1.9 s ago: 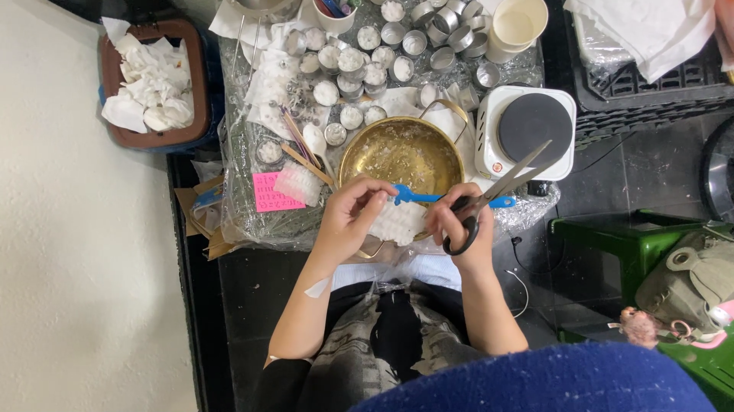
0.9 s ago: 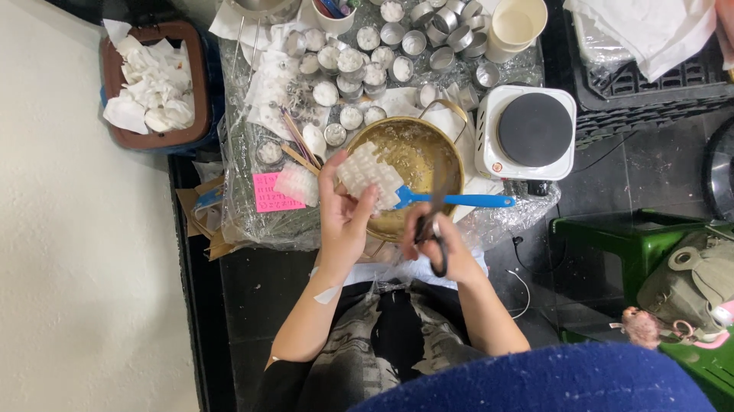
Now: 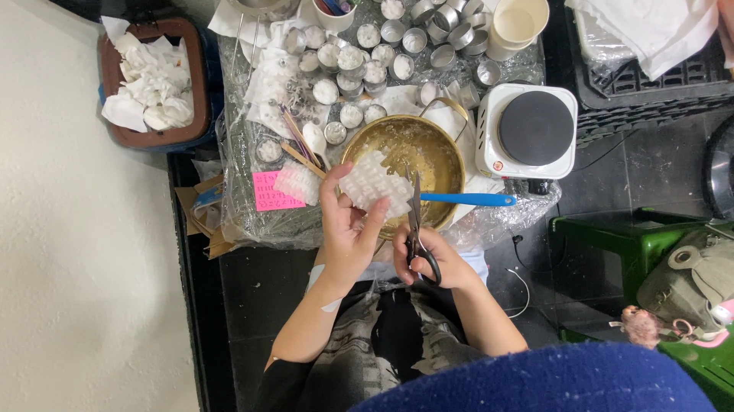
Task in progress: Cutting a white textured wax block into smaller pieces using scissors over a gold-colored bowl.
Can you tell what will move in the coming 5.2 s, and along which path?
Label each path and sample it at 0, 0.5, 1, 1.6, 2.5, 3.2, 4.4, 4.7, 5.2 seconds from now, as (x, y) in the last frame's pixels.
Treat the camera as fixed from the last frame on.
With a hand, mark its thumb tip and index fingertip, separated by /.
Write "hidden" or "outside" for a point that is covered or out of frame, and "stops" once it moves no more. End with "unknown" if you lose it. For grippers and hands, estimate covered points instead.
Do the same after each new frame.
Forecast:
black-handled scissors: (414, 229) (416, 235) (416, 240) (414, 239) (419, 246) (420, 248) (417, 246) (431, 230) (430, 223)
white textured wax block: (376, 185) (374, 181) (377, 178) (370, 181) (366, 179) (374, 178) (391, 177) (368, 174) (371, 177)
left hand: (384, 204)/(348, 164) (378, 198)/(339, 147) (375, 187)/(356, 139) (368, 186)/(342, 147) (363, 184)/(336, 146) (369, 186)/(349, 147) (389, 186)/(388, 149) (369, 180)/(349, 149) (371, 188)/(341, 160)
right hand: (418, 266)/(406, 255) (423, 273)/(420, 263) (422, 280)/(424, 270) (420, 277)/(419, 270) (424, 286)/(429, 274) (428, 288)/(433, 277) (422, 283)/(431, 271) (432, 266)/(419, 249) (423, 263)/(410, 241)

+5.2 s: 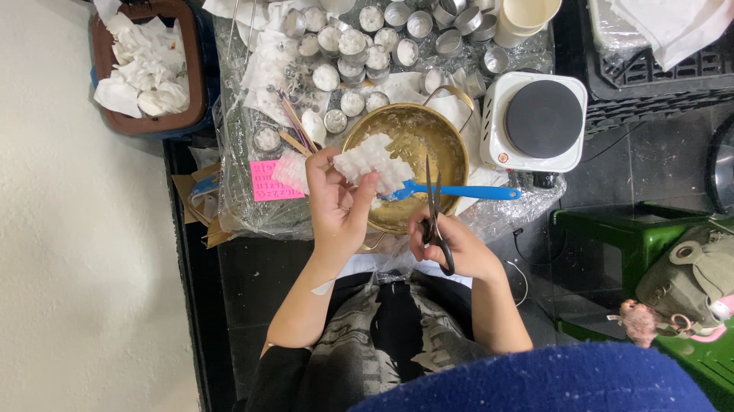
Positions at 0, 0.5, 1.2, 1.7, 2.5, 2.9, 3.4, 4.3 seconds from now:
black-handled scissors: (434, 215) (425, 226) (428, 226) (429, 226) (427, 232) (427, 232) (419, 231) (415, 226)
white textured wax block: (373, 167) (384, 173) (383, 174) (383, 175) (381, 175) (387, 178) (370, 169) (383, 173)
left hand: (373, 179)/(343, 149) (384, 184)/(360, 152) (384, 186)/(358, 154) (385, 187)/(360, 155) (377, 184)/(364, 149) (383, 185)/(375, 154) (371, 179)/(347, 148) (387, 186)/(363, 154)
right hand: (426, 256)/(412, 233) (422, 267)/(416, 249) (425, 264)/(431, 253) (427, 266)/(434, 255) (425, 271)/(435, 260) (426, 273)/(431, 257) (413, 272)/(413, 249) (406, 259)/(416, 247)

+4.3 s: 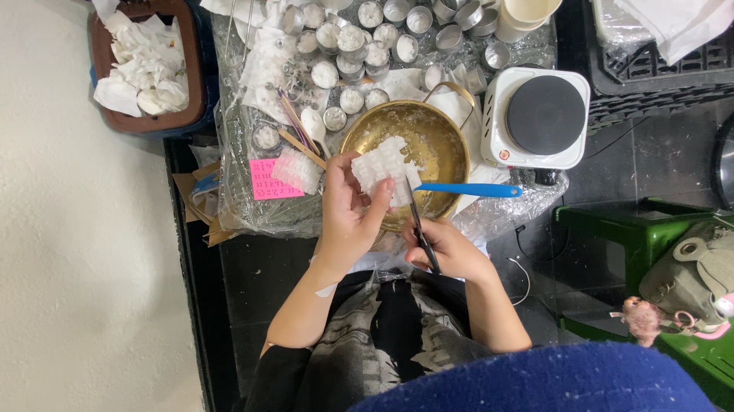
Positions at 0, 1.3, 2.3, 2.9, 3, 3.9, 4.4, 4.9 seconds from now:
black-handled scissors: (417, 225) (439, 203) (474, 184) (424, 216) (422, 215) (416, 227) stops
white textured wax block: (385, 172) (388, 181) (397, 193) (380, 175) stops
left hand: (389, 185)/(365, 153) (394, 192)/(380, 162) (408, 209)/(395, 179) (397, 195)/(375, 161) (396, 195)/(372, 164) (388, 192)/(377, 170) (396, 199)/(388, 178) (395, 195)/(388, 174)
right hand: (408, 258)/(419, 247) (438, 234)/(421, 227) (435, 198)/(436, 195) (416, 260)/(408, 239) (413, 259)/(404, 236) (404, 262)/(417, 247) (402, 265)/(413, 245) (402, 261)/(413, 243)

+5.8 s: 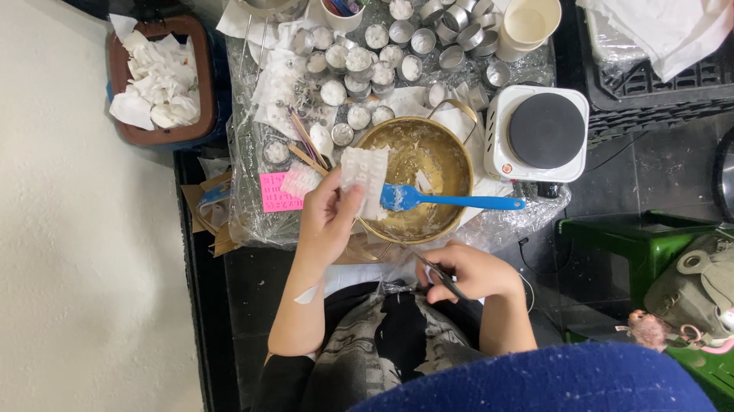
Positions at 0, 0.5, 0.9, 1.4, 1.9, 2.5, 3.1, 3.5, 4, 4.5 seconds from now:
black-handled scissors: (431, 265) (432, 259) (425, 250) (425, 250) (425, 250) (426, 245) (470, 210) (473, 196) (442, 178) (426, 190)
white textured wax block: (364, 181) (381, 197) (384, 195) (386, 194) (386, 196) (388, 192) (384, 179) (391, 180) (308, 163) (305, 170)
left hand: (361, 189)/(364, 169) (378, 203)/(383, 192) (383, 202)/(383, 189) (385, 203)/(385, 189) (385, 203)/(385, 190) (388, 201)/(387, 191) (385, 189)/(383, 169) (395, 201)/(396, 180) (312, 174)/(298, 164) (300, 181)/(287, 167)
right hand: (428, 302)/(429, 287) (420, 289)/(422, 276) (422, 290)/(427, 270) (422, 290)/(424, 271) (422, 289)/(424, 272) (418, 280)/(426, 272) (436, 228)/(444, 204) (423, 215)/(445, 205) (422, 199)/(444, 174) (430, 219)/(443, 190)

